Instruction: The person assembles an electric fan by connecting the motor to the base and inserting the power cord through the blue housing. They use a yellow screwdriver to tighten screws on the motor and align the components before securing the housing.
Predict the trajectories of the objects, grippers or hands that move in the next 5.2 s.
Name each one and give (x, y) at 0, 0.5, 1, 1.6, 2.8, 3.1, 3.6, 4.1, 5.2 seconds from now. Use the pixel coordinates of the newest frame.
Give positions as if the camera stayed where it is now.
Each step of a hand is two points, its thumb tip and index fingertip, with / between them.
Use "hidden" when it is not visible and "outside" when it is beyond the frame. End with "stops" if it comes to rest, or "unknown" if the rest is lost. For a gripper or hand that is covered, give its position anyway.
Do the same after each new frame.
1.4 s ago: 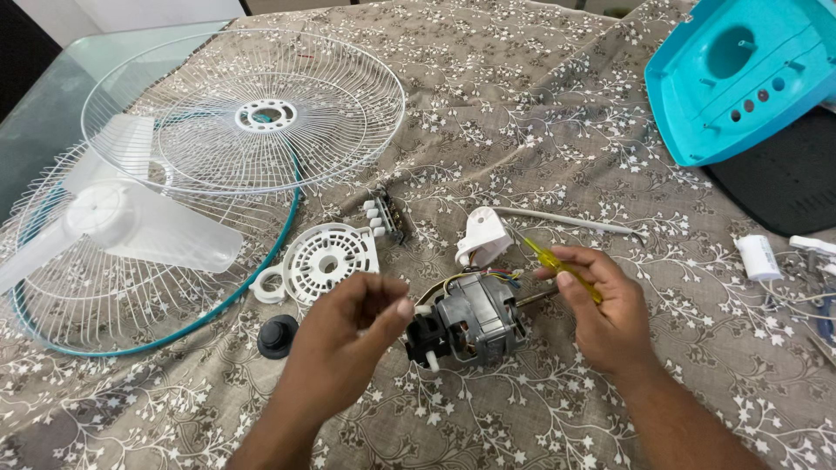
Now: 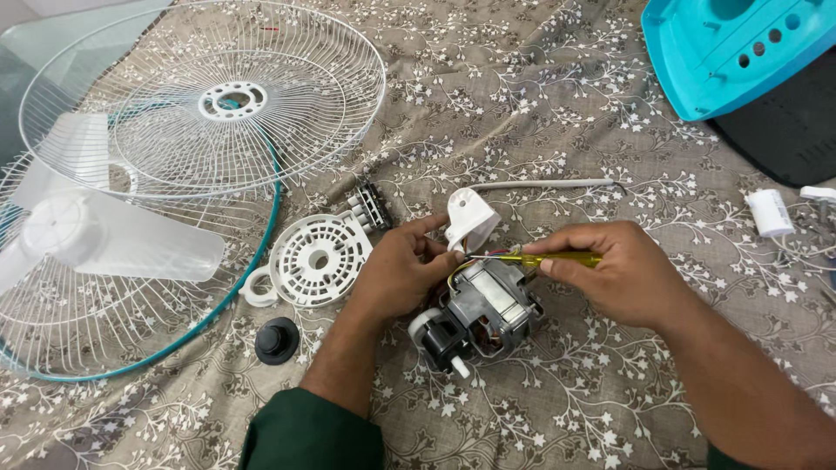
yellow screwdriver: (542, 260) (546, 252) (527, 250) (519, 244) (516, 249) (504, 249) (505, 250) (494, 254) (495, 256)
metal fan motor: (483, 311) (485, 307) (477, 293) (480, 294) (488, 303) (486, 300) (490, 303) stops
white plastic motor bracket: (470, 218) (470, 218) (461, 199) (442, 195) (436, 207) stops
white sleeved power cord: (546, 184) (546, 184) (525, 167) (481, 156) (470, 163) stops
left hand: (458, 260)/(443, 220) (458, 256)/(446, 219) (460, 213)/(459, 233) (444, 214)/(445, 204) (445, 223)/(447, 219) (441, 220)/(444, 217) (442, 222)/(443, 220) (438, 223)/(441, 220) (443, 223)/(444, 226)
right hand: (544, 270)/(526, 252) (540, 269)/(520, 250) (534, 266)/(515, 242) (539, 253)/(512, 235) (534, 249)/(510, 238) (516, 252)/(504, 241) (510, 250)/(515, 240) (509, 257)/(506, 237) (515, 264)/(540, 251)

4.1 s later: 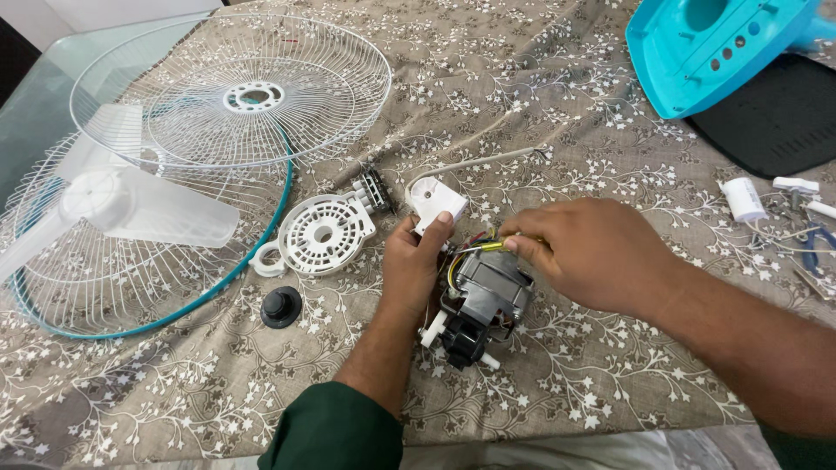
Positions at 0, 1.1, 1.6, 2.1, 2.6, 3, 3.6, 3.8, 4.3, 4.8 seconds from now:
yellow screwdriver: (495, 245) (497, 249) (506, 246) (503, 247) (519, 242) stops
left hand: (445, 218)/(448, 218) (449, 219)/(451, 224) (452, 218)/(452, 220) (450, 218)/(452, 217) (448, 220)/(445, 224) (454, 217)/(460, 231) (455, 215)/(460, 236) stops
right hand: (509, 248)/(507, 231) (515, 256)/(538, 246) (515, 250)/(534, 238) (504, 264)/(525, 251) (527, 251)/(523, 233) (526, 255)/(523, 232) (536, 256)/(536, 238) (535, 261)/(534, 241) (532, 263)/(533, 241) (554, 252)/(526, 233)

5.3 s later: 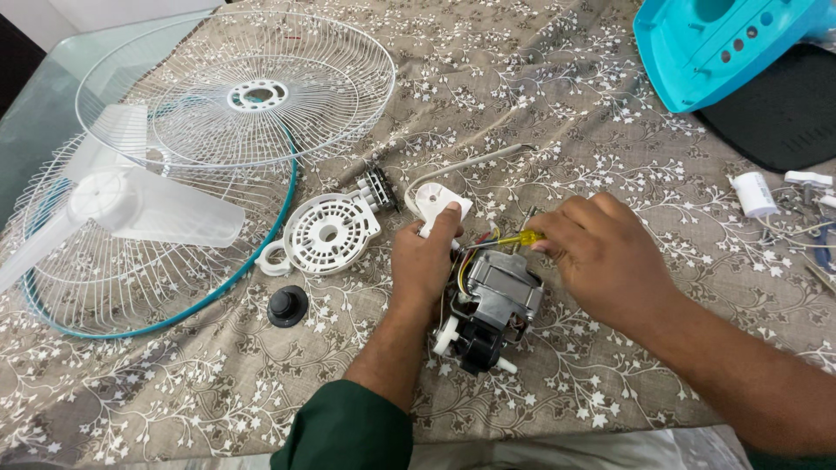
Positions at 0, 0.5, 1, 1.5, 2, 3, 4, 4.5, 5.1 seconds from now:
yellow screwdriver: (526, 238) (524, 241) (523, 245) (523, 249) (525, 251) (524, 250) (526, 256) stops
right hand: (550, 247)/(535, 228) (547, 249)/(534, 231) (536, 257)/(552, 236) (532, 254)/(535, 245) (535, 256)/(537, 252) (530, 259)/(537, 242) (534, 268)/(540, 254) (527, 253)/(533, 256) (539, 274)/(535, 254)

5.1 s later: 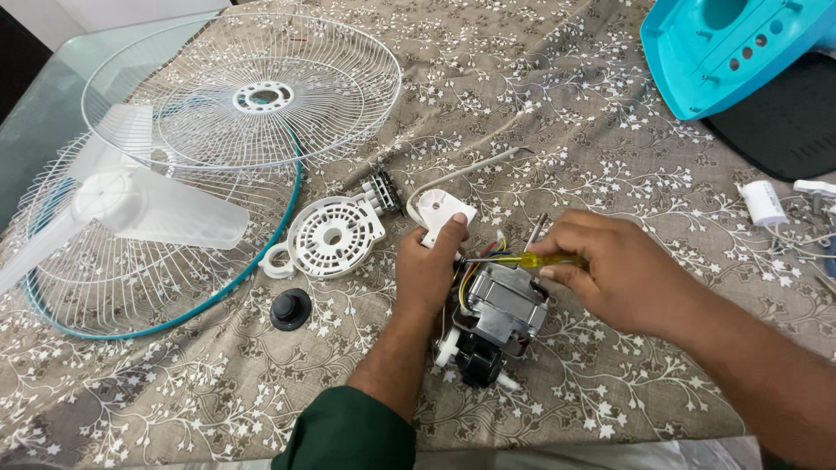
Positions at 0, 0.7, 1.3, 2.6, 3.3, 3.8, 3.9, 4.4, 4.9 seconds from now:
yellow screwdriver: (529, 260) (527, 264) (527, 261) (524, 265) (522, 265) (568, 243) (586, 236) (593, 222) (619, 214)
metal fan motor: (500, 312) (496, 313) (498, 313) (492, 310) (488, 310) (478, 304) (481, 298) (466, 292) (464, 285)
left hand: (459, 219)/(462, 237) (463, 220)/(465, 234) (463, 221)/(466, 238) (460, 219)/(464, 237) (456, 218)/(464, 233) (443, 211)/(439, 199) (445, 210)/(438, 199) (446, 235)/(413, 210) (450, 281)/(409, 236)
right hand: (542, 277)/(538, 257) (531, 271)/(547, 266) (535, 259)/(544, 266) (532, 259)/(547, 288) (553, 272)/(538, 272) (578, 248)/(575, 241) (592, 238)/(588, 232) (597, 235)/(599, 231) (617, 224)/(605, 204)

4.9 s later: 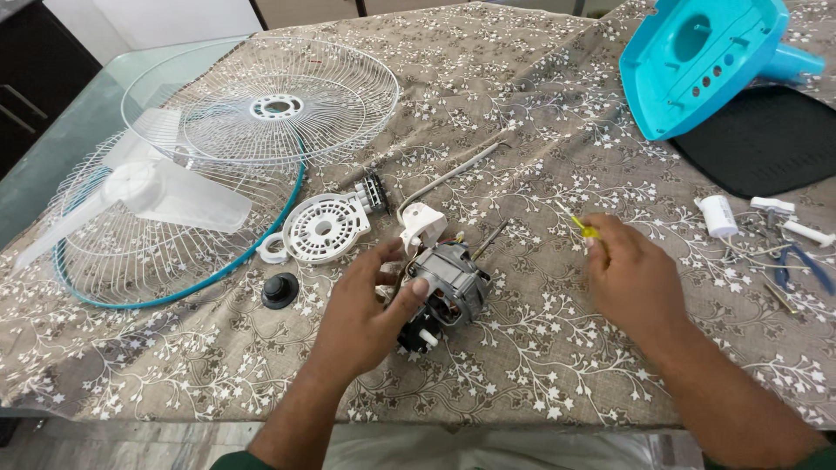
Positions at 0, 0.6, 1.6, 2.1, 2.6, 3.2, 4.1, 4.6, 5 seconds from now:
yellow screwdriver: (585, 228) (724, 262) (716, 278) stops
metal fan motor: (443, 287) (455, 283) (443, 290) (432, 275) (423, 256) (432, 241) (450, 167) stops
white plastic motor bracket: (422, 225) (432, 220) (484, 229) (516, 262) (513, 268) (519, 282) (526, 210) (525, 201) (525, 201)
white sleeved power cord: (451, 174) (458, 168) (506, 161) (584, 193) (565, 188) (564, 205) (603, 158) stops
blue fan base housing: (705, 63) (705, 63) (705, 63) (705, 63) (705, 63) (705, 63) (705, 63) (719, 81) (789, 58)
left hand: (428, 281)/(397, 240) (481, 349)/(408, 261) (417, 329)/(389, 249) (385, 291)/(369, 259) (438, 286)/(412, 253) (470, 288)/(427, 233) (481, 220)/(418, 177) (479, 213)/(411, 172) (467, 205)/(403, 169)
right hand: (592, 241)/(583, 222) (700, 265)/(726, 245) (503, 311)/(524, 304) (556, 225)/(551, 239) (544, 230)/(562, 212) (539, 232)/(564, 208) (603, 217)/(634, 193) (727, 116)/(759, 97) (823, 93)/(802, 83)

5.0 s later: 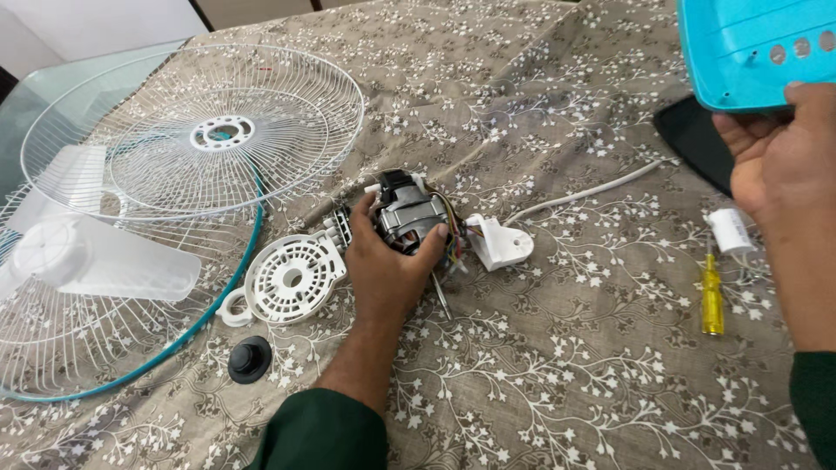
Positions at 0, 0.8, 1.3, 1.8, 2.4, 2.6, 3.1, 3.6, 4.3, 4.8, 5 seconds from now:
metal fan motor: (411, 218) (413, 238) (413, 238) (413, 238) (413, 238) (420, 247) (411, 244) stops
white plastic motor bracket: (500, 243) (500, 243) (508, 248) (516, 253) hidden hidden hidden (428, 332) (391, 338) stops
white sleeved power cord: (588, 192) (588, 192) (588, 192) (588, 192) (568, 222) (583, 241) (594, 278) (597, 285) (568, 281) (569, 280) (550, 272)
blue fan base housing: (764, 50) (686, 80) (704, 66) outside (834, 130) (833, 123) (815, 126) (753, 124) (771, 120) (759, 125) (743, 129)
left hand: (441, 229)/(370, 193) (460, 233)/(410, 161) (507, 253)/(449, 175) (541, 298)/(521, 222) (532, 269)/(514, 237) (524, 265)/(509, 250) (515, 300)/(510, 277) (576, 309)/(554, 302) (546, 293)/(531, 296) (546, 289)/(541, 289) (537, 280)/(530, 285)
right hand: (797, 81)/(774, 70) (771, 160)/(670, 177) (728, 189)/(595, 189) (623, 187)/(654, 158) (670, 194)/(673, 170) (684, 190)/(674, 171) (670, 189)/(661, 170) (601, 216)/(591, 196) (646, 196)/(624, 180) (638, 199)/(618, 186) (620, 213)/(603, 196)

